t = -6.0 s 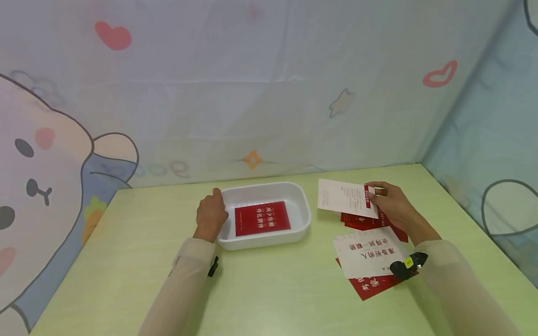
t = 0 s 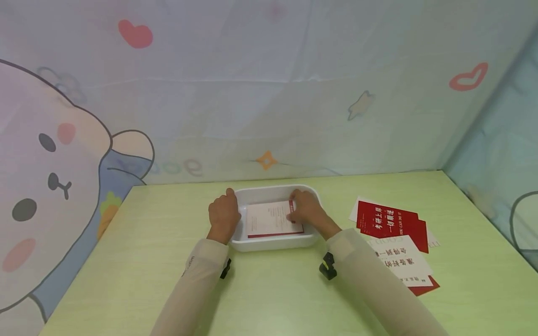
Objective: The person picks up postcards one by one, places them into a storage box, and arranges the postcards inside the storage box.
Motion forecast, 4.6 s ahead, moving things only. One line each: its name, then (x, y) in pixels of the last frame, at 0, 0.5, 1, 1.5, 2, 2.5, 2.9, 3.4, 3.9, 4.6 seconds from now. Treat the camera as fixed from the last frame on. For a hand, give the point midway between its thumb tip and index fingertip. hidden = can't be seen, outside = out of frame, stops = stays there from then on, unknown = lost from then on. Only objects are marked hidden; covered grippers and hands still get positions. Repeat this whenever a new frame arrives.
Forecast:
right hand: (296, 205) (296, 206) (297, 211) (298, 203) (301, 193) (318, 187) (331, 190) (337, 201) (346, 207) (361, 222)

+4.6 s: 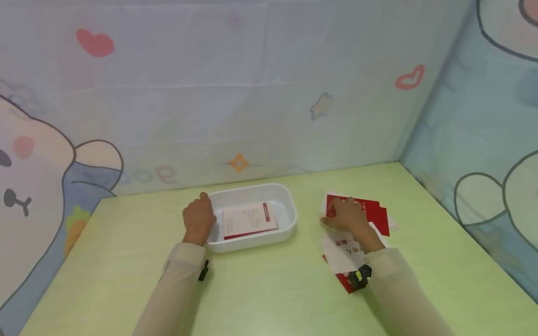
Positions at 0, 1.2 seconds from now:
right hand: (330, 214) (347, 223)

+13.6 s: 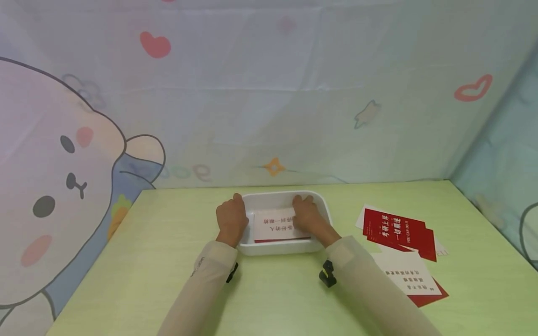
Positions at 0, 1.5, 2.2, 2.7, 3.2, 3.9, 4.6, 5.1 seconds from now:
right hand: (301, 206) (299, 204) (314, 193) (337, 194) (350, 200) (374, 209) (394, 215) (401, 217)

